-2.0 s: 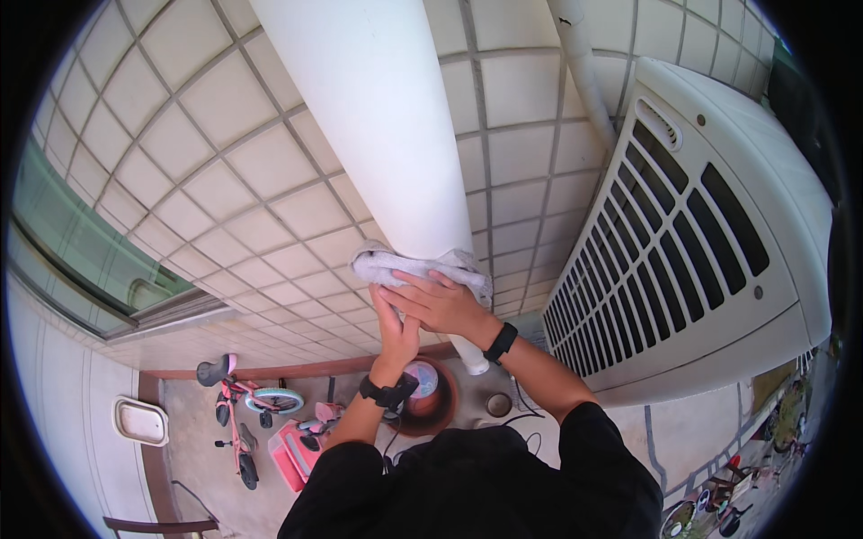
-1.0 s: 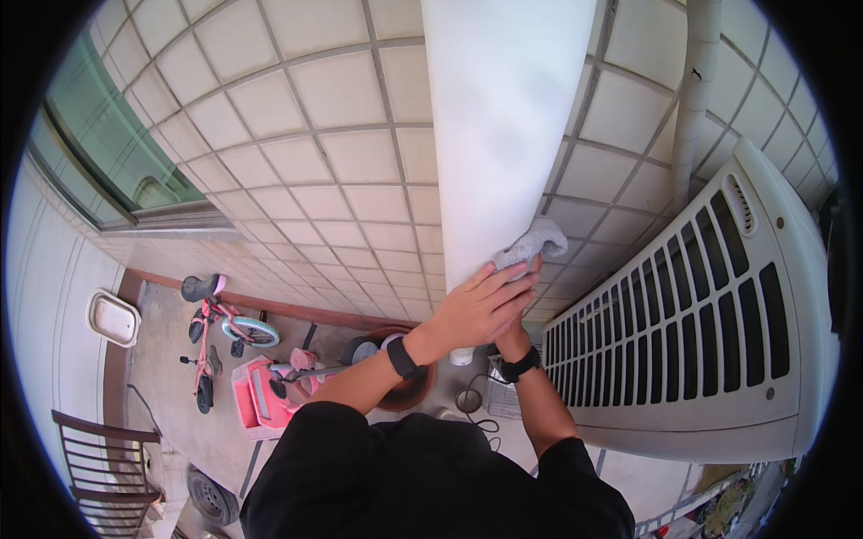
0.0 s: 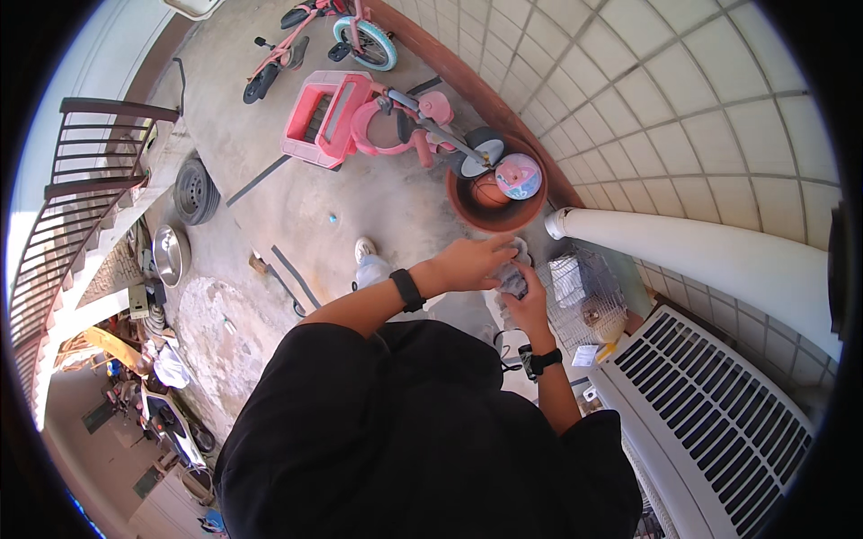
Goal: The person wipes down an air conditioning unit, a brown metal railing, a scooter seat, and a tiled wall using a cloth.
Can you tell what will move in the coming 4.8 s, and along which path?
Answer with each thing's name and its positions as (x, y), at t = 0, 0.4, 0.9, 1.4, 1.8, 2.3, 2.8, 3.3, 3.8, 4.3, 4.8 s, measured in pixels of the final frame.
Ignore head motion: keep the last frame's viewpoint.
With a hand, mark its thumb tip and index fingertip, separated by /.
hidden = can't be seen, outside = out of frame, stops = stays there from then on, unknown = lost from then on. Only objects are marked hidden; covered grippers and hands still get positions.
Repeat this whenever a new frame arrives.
light gray cloth: (512, 276) (376, 247) (266, 179) (135, 203) (169, 138) (160, 115) (128, 119) (75, 117) (81, 120) (78, 99) (83, 97)
left hand: (495, 286)/(516, 256) (368, 261)/(369, 239) (267, 191)/(260, 176) (138, 212)/(128, 203) (166, 149)/(167, 136) (154, 125)/(157, 112) (128, 129)/(127, 120) (77, 122)/(68, 124) (79, 118)/(75, 130) (78, 96)/(74, 102) (84, 90)/(81, 99)
right hand: (506, 292)/(515, 263) (385, 266)/(375, 234) (275, 177)/(259, 163) (145, 199)/(131, 200) (177, 136)/(168, 130) (166, 119)/(162, 108) (130, 120)/(123, 117) (85, 109)/(77, 115) (85, 120)/(80, 120) (85, 107)/(79, 104) (93, 98)/(86, 101)

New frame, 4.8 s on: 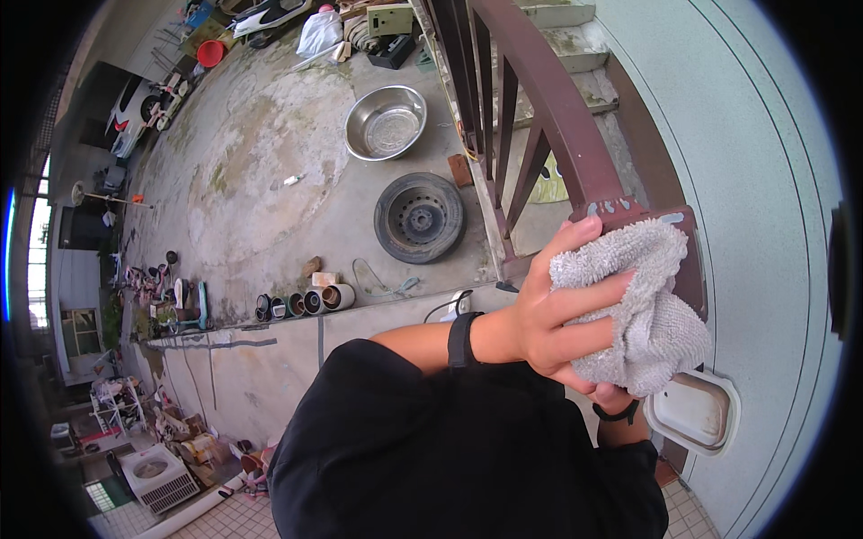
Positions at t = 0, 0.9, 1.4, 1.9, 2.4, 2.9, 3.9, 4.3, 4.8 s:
light gray cloth: (636, 307) (559, 286) (515, 284) (570, 210) (536, 243) (595, 208) (664, 292) (599, 309) (572, 333)
left hand: (616, 376)/(620, 317) (563, 310)/(564, 305) (557, 293)/(578, 275) (598, 266)/(615, 241) (560, 279)/(576, 255) (612, 271)/(630, 266) (638, 337)/(662, 299) (596, 340)/(621, 338) (562, 375)/(570, 376)
right hand: (546, 347)/(542, 350) (562, 316)/(561, 321) (561, 301)/(556, 270) (584, 280)/(571, 217) (585, 253)/(541, 243) (629, 354)/(624, 208) (639, 293)/(672, 267) (619, 314)/(658, 308) (595, 352)/(632, 359)

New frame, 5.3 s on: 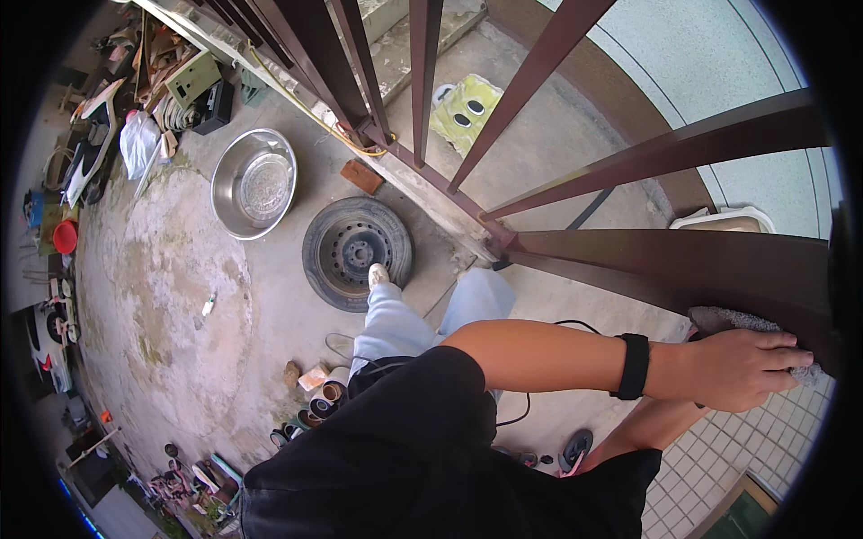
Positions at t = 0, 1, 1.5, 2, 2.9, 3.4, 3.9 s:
light gray cloth: (755, 334) (632, 50) (559, 89) (671, 20) (515, 171) (564, 167) (551, 175)
left hand: (762, 391)/(768, 385) (603, 140)/(602, 58) (554, 115)/(535, 78) (657, 59)/outside (509, 195)/(503, 159) (534, 185)/(544, 129) (520, 189)/(539, 153)
right hand: (705, 330)/(741, 328) (605, 106)/(683, 81) (536, 103)/(569, 87) (591, 24)/(630, 24) (492, 176)/(501, 171) (511, 172)/(529, 163) (516, 173)/(539, 169)

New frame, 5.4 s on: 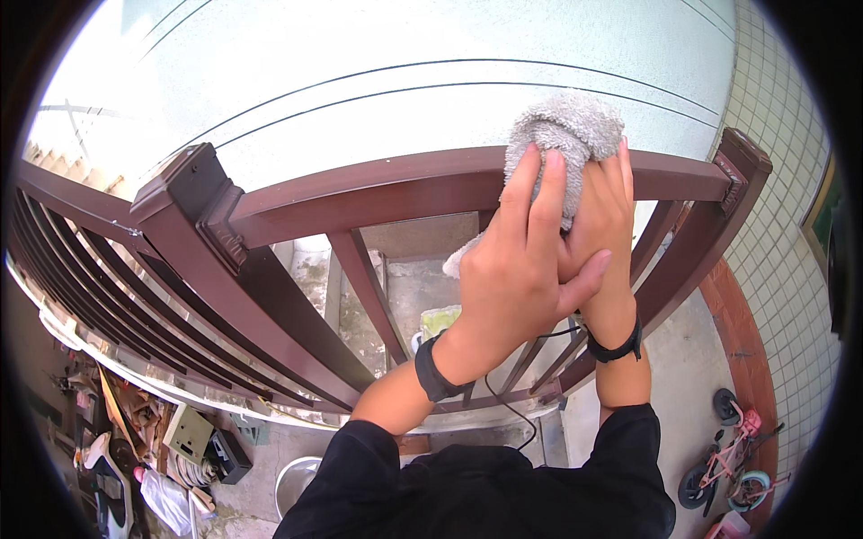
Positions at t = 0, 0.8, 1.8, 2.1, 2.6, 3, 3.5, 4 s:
light gray cloth: (564, 148) (640, 146) (484, 245) (363, 352) (316, 350) (406, 325) (390, 340) (309, 306)
left hand: (598, 253)/(552, 156) (650, 244)/(638, 164) (449, 336)/(424, 283) (359, 388)/(347, 371) (341, 376)/(327, 355) (390, 374)/(390, 353) (422, 410)/(426, 385) (362, 383)/(310, 336)
right hand: (533, 200)/(557, 161) (598, 190)/(620, 148) (438, 294)/(481, 219) (346, 374)/(350, 330) (330, 359)/(319, 347) (371, 361)/(380, 337) (371, 364)/(389, 329) (322, 334)/(311, 305)

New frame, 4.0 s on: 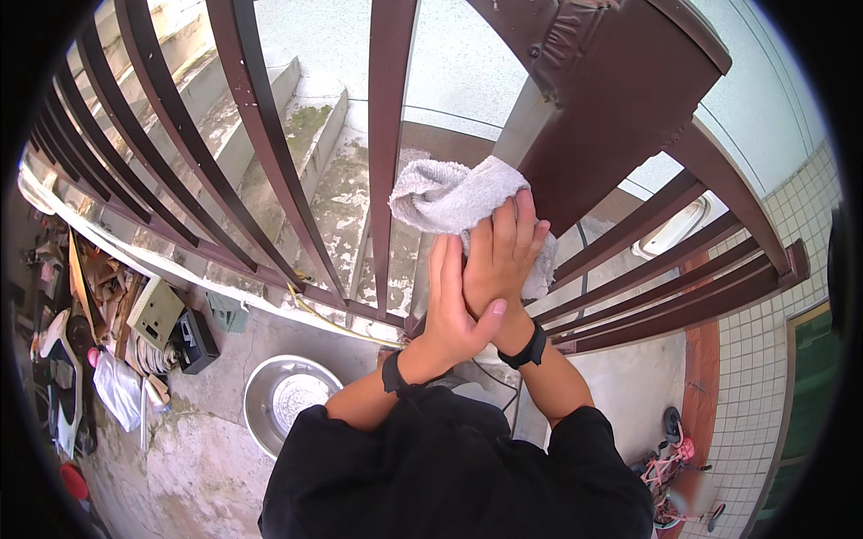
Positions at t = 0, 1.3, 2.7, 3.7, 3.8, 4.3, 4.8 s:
light gray cloth: (461, 199) (454, 236) (380, 454) (211, 496) (202, 508) (135, 477) (113, 486)
left hand: (502, 305)/(456, 237) (498, 302)/(457, 269) (404, 463)/(393, 455) (221, 502)/(206, 491) (207, 513)/(200, 507) (140, 483)/(137, 478) (117, 493)/(114, 489)
right hand: (458, 236)/(472, 200) (448, 274)/(448, 255) (389, 460)/(384, 441) (213, 504)/(201, 492) (204, 513)/(192, 506) (138, 478)/(130, 475) (113, 485)/(109, 484)

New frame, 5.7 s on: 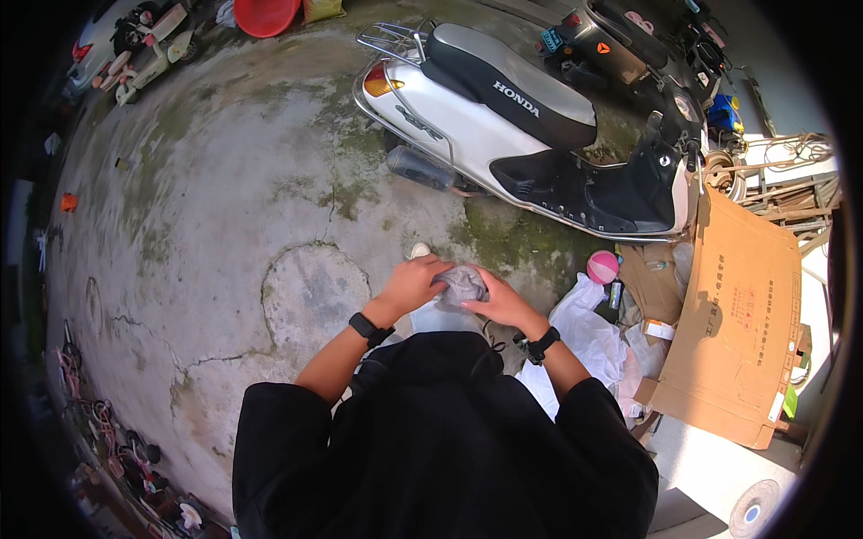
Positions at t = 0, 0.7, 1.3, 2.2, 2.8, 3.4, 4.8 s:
light gray cloth: (462, 284) (489, 130) (479, 88) (491, 124) (576, 158) (510, 173) (481, 100)
left hand: (444, 286)/(455, 264) (475, 139)/(483, 116) (477, 107)/(481, 84) (480, 134)/(493, 119) (568, 174)/(579, 161) (495, 174)/(509, 163) (476, 111)/(478, 97)
right hand: (465, 308)/(467, 267) (488, 152)/(503, 122) (484, 117)/(492, 89) (485, 145)/(498, 122) (559, 171)/(576, 169) (469, 193)/(496, 178) (474, 122)/(484, 101)

